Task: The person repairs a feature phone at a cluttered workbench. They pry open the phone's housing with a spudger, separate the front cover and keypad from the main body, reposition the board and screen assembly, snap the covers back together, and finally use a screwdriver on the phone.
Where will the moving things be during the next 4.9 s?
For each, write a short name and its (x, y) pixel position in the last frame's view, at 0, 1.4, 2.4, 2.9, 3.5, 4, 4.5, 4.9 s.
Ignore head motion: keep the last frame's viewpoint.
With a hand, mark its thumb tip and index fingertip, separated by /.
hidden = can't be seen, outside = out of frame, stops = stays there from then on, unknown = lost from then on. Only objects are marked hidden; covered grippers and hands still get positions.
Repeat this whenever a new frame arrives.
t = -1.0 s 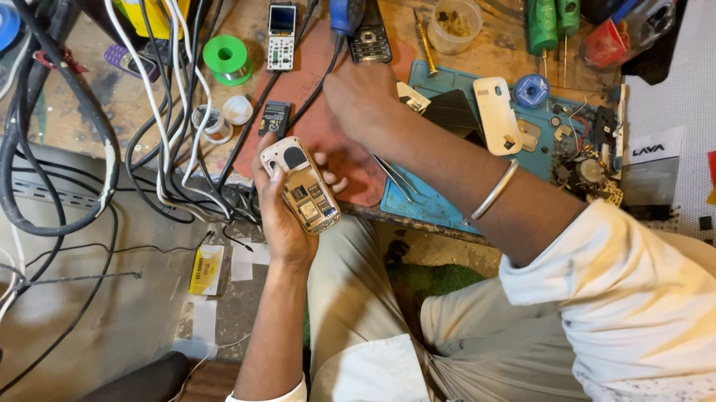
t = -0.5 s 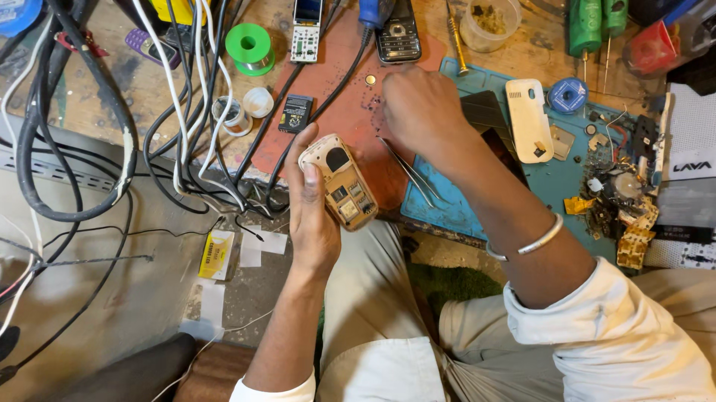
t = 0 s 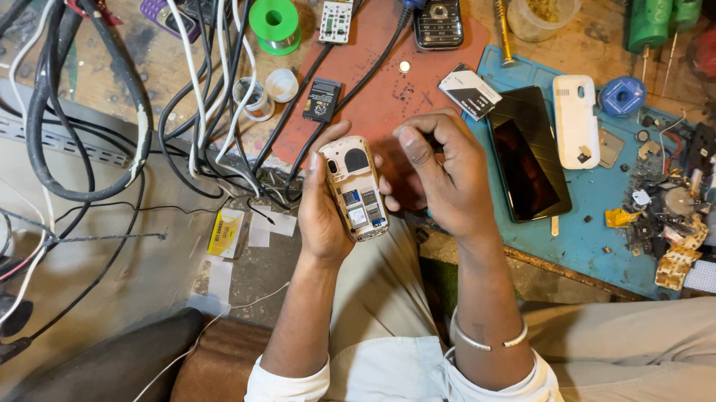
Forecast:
white feature phone with open back: (355, 188) (360, 192) (357, 190) (353, 190) (369, 171) (368, 164) (373, 166) (374, 166)
gold precision screwdriver: (503, 28) (503, 28) (503, 28) (503, 28) (541, 33) (431, 100) (411, 88) (406, 83)
left hand: (310, 157)/(345, 125) (323, 150)/(355, 112) (318, 150)/(357, 126) (314, 153)/(350, 129) (377, 163)/(360, 129) (386, 185)/(348, 138) (384, 191)/(352, 144) (386, 191)/(352, 144)
right hand: (409, 133)/(405, 142) (357, 159)/(353, 142) (522, 137)/(535, 121) (544, 91)/(555, 81) (555, 36)/(567, 30) (435, 100)/(465, 77) (395, 113)/(433, 70) (388, 110)/(425, 52)

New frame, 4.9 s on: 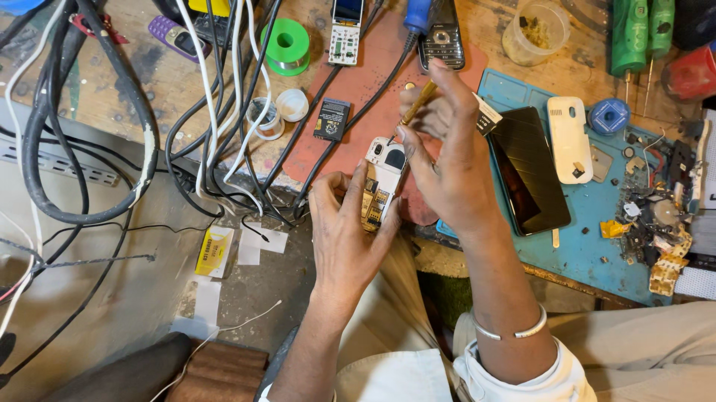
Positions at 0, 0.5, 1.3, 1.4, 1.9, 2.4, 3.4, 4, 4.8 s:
gold precision screwdriver: (417, 104) (421, 109) (408, 96) (405, 97) (415, 107) (407, 109) (482, 104) (472, 106) (434, 104)
right hand: (398, 129)/(437, 75) (393, 132)/(440, 77) (379, 118)/(422, 56) (388, 123)/(426, 54) (390, 133)/(439, 73) (385, 132)/(427, 76) (466, 108)/(538, 70) (454, 109)/(519, 74) (418, 113)/(473, 75)

